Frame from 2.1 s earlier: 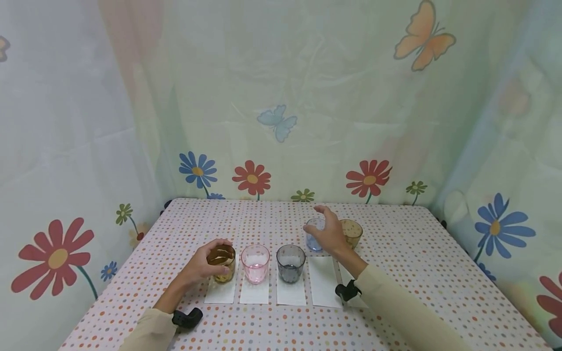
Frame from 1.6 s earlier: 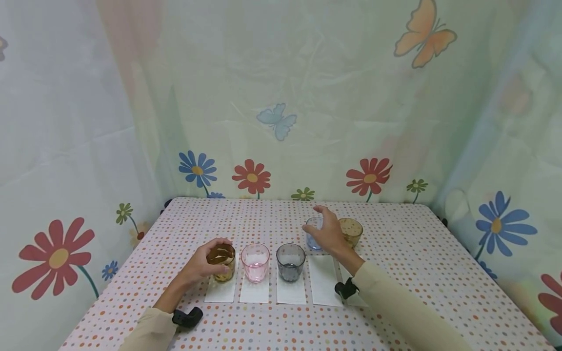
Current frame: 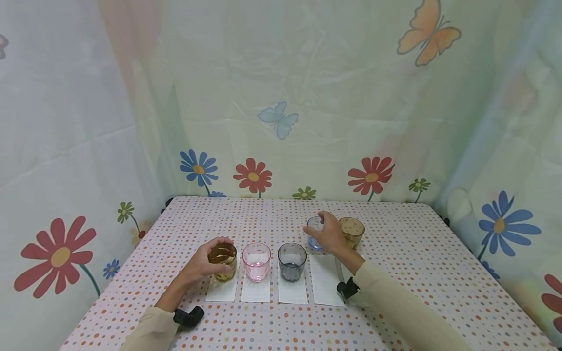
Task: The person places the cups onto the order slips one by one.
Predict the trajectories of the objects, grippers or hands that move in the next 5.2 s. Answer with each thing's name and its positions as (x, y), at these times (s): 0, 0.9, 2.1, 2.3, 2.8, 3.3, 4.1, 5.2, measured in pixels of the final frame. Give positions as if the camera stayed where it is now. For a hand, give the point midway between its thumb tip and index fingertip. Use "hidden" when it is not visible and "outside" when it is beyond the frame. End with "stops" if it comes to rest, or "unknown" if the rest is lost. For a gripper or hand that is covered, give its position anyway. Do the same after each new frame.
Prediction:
blue glass cup: (316, 234) (316, 234) (314, 232) (314, 233) (316, 233) (320, 240) (322, 250) (324, 261)
right hand: (324, 220) (326, 221) (321, 222) (321, 223) (323, 224) (326, 231) (327, 242) (330, 254)

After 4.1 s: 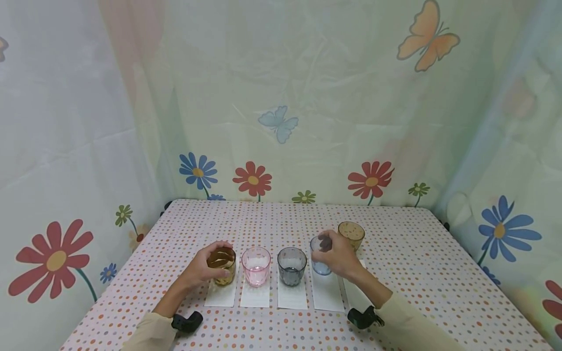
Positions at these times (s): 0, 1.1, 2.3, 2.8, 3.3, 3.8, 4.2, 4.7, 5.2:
blue glass cup: (322, 254) (324, 266) stops
right hand: (327, 246) (330, 258) (328, 254) (331, 241) (338, 229) (344, 221) (350, 217) (353, 217) (355, 219)

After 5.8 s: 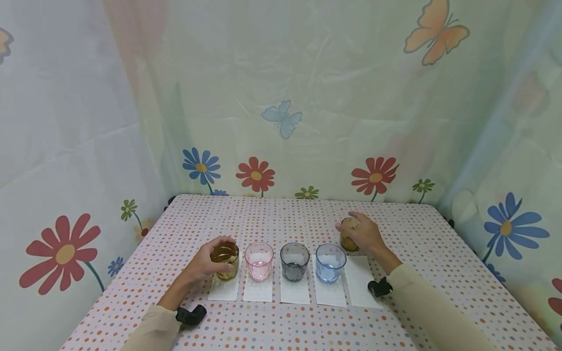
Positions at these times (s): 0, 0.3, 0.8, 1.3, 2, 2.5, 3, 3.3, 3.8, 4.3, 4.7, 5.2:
amber glass cup: (351, 234) (351, 235) (351, 234) (351, 234) (354, 233) (356, 233) (357, 238) (358, 243) (358, 248) (360, 251) (361, 258) (363, 262)
right hand: (356, 219) (355, 220) (353, 222) (354, 224) (357, 223) (359, 223) (359, 228) (360, 232) (361, 238) (361, 243) (363, 249) (364, 253)

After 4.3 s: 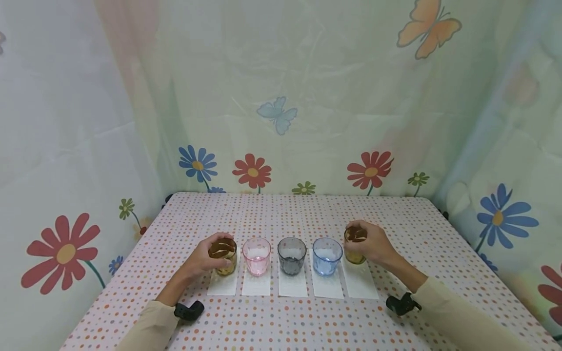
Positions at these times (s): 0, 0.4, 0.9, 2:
amber glass cup: (356, 245) (357, 251) (359, 255) (359, 257)
right hand: (358, 237) (359, 243) (360, 247) (358, 249)

